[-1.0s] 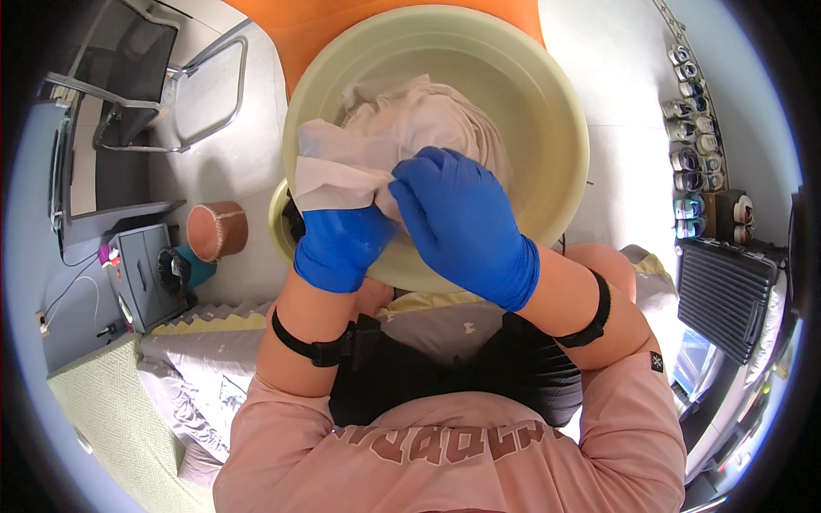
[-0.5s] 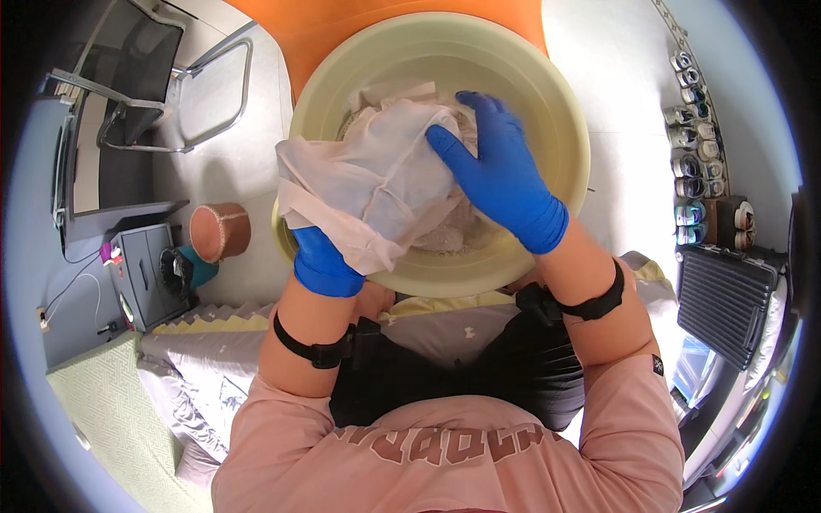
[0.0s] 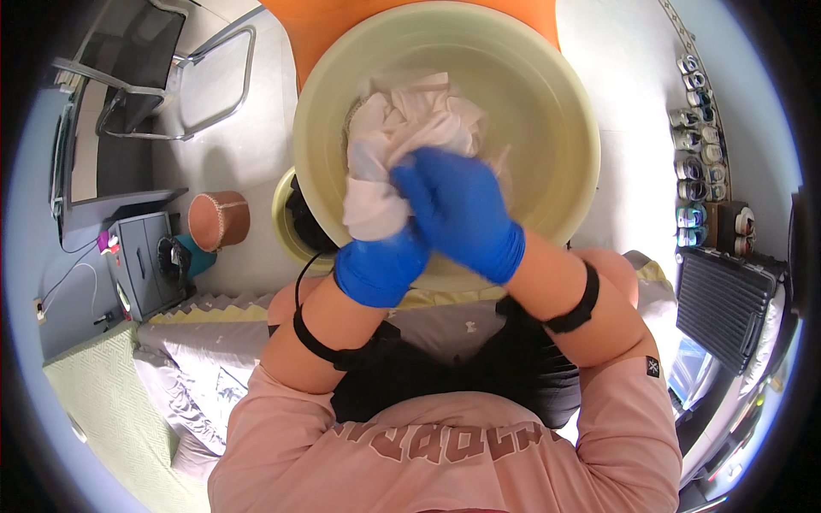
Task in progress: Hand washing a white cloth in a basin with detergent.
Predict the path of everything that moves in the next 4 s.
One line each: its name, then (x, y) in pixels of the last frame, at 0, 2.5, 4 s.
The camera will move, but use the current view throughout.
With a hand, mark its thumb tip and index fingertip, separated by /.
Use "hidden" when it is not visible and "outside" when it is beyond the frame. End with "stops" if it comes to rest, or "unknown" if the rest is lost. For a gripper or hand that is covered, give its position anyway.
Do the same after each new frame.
left hand: (379, 148)/(422, 116) (422, 146)/(418, 107) (399, 163)/(418, 126)
right hand: (403, 167)/(412, 163) (417, 175)/(425, 145) (421, 166)/(419, 117)

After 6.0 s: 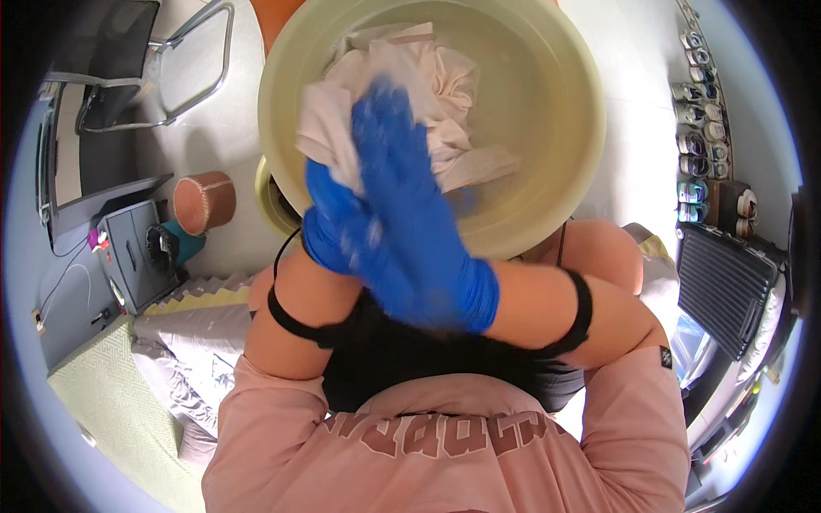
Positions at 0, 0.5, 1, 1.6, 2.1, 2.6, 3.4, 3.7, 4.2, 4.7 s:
white cloth: (408, 96) (392, 113) (384, 99) (358, 105) (358, 112) (358, 116) (413, 116) stops
right hand: (357, 174)/(385, 91) (393, 139)/(400, 79) (416, 116)/(414, 69) (397, 114)/(411, 96) (415, 109)/(429, 94) (411, 130)/(430, 123) (502, 107)/(512, 77) (466, 154)/(451, 141) (473, 156)/(481, 152) (489, 122)/(472, 100)

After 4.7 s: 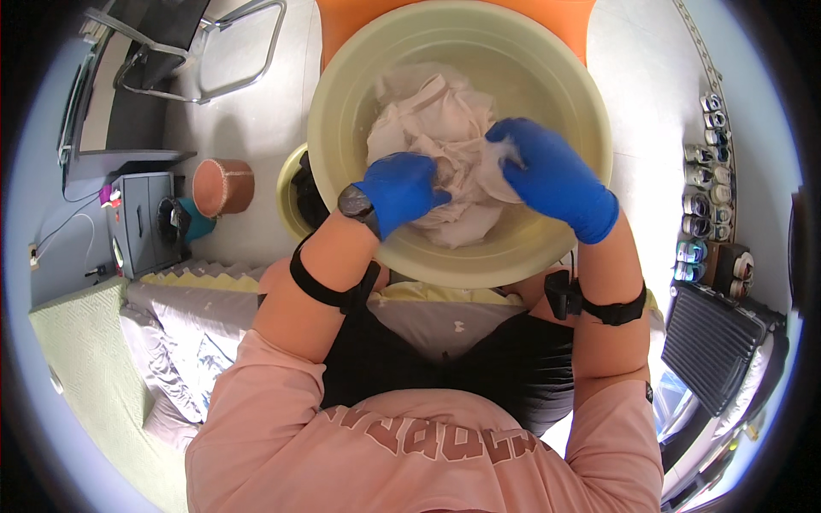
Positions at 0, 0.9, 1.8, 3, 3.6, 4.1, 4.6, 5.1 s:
white cloth: (443, 144) (458, 151) (457, 136) (435, 120) (475, 126) (441, 132) (457, 131) (441, 121)
left hand: (444, 188)/(427, 181) (389, 126)/(404, 113) (446, 115)/(461, 83) (438, 138)/(461, 97) (433, 116)/(465, 96) (449, 143)/(472, 115) (432, 121)/(480, 103) (416, 111)/(470, 96)
right hand: (510, 161)/(499, 140) (534, 128)/(533, 105) (490, 133)/(489, 103) (461, 144)/(471, 99) (444, 170)/(475, 112) (489, 135)/(484, 98) (442, 181)/(481, 121) (450, 166)/(480, 107)

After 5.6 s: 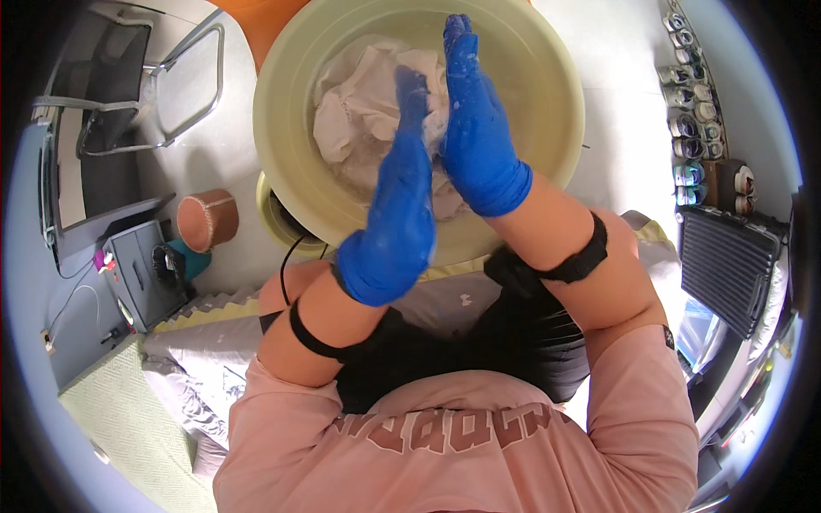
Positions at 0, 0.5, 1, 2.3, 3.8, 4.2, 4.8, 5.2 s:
white cloth: (382, 113) (372, 106) (384, 118) (378, 128) (368, 115) (349, 126) (374, 137) (387, 129)
left hand: (401, 111)/(423, 71) (426, 114)/(404, 69) (318, 81)/(327, 82) (343, 88)/(332, 105) (385, 119)/(383, 74) (343, 109)/(352, 57) (367, 112)/(417, 93) (335, 108)/(402, 79)
right hand: (416, 94)/(418, 49) (471, 38)/(437, 20) (421, 110)/(436, 104) (394, 89)/(403, 70) (382, 191)/(351, 148) (495, 82)/(499, 81) (435, 143)/(411, 135) (491, 77)/(490, 71)

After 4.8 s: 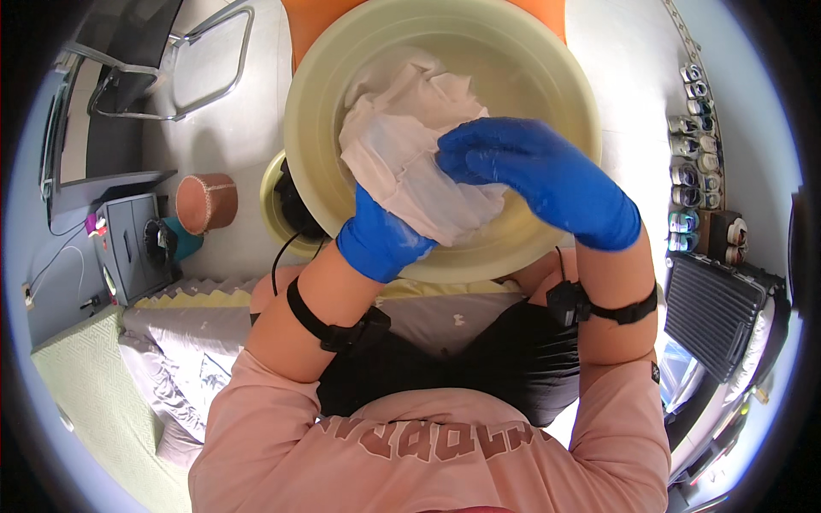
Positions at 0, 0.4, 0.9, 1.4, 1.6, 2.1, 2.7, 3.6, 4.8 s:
white cloth: (417, 151) (430, 146) (424, 146) (424, 148) (416, 143) (403, 134) (424, 147) (413, 115) (440, 148)
left hand: (416, 127)/(462, 118) (385, 116)/(451, 102) (399, 107)/(466, 107) (413, 113)/(452, 99) (403, 116)/(425, 95) (403, 136)/(435, 107) (458, 167)/(455, 99) (382, 101)/(404, 96) (469, 157)/(462, 96)
right hand: (483, 170)/(460, 158) (526, 114)/(525, 108) (473, 142)/(462, 140) (479, 148)/(482, 139) (464, 131)/(467, 122) (425, 132)/(422, 139) (508, 78)/(515, 83) (434, 167)/(442, 148) (649, 76)/(617, 56)

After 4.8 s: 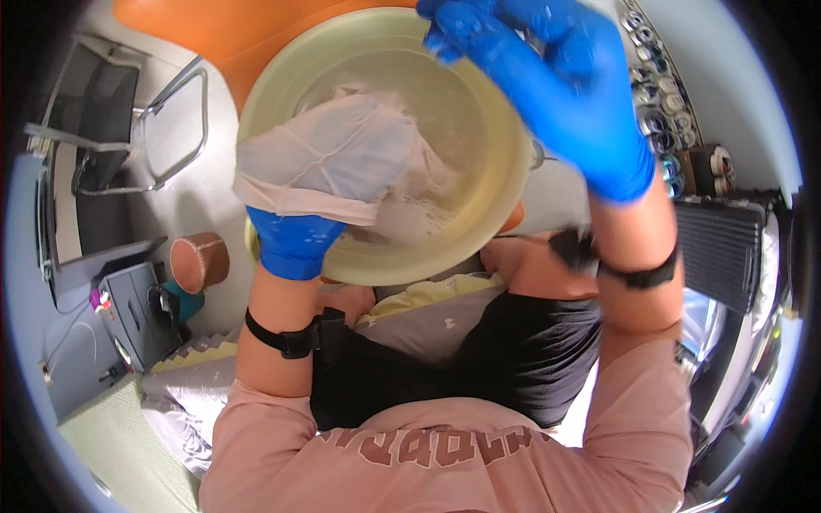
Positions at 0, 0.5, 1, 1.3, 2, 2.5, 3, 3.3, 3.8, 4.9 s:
white cloth: (344, 160) (351, 159) (376, 148) (366, 150) (382, 143) (370, 161) (331, 165) (333, 164) (363, 157) (294, 172)
metal spoon: (546, 159) (546, 159) (532, 148) (534, 150) (558, 146) (574, 76) (225, 216) (319, 241) (586, 115) hidden
left hand: (369, 160)/(353, 110) (326, 166)/(290, 132) (352, 137)/(320, 100) (335, 148)/(305, 113) (380, 155)/(352, 116) (378, 153)/(381, 116) (298, 135)/(371, 101) (302, 139)/(368, 105) (365, 163)/(376, 149) (280, 157)/(301, 136)
right hand: (460, 18)/(437, 18) (558, 131)/(557, 140) (534, 149)/(534, 151) (535, 148)/(533, 150) (579, 150)/(574, 150) (623, 70)/(611, 63) (442, 130)/(424, 124) (472, 211)/(433, 206) (618, 120)/(612, 114) outside

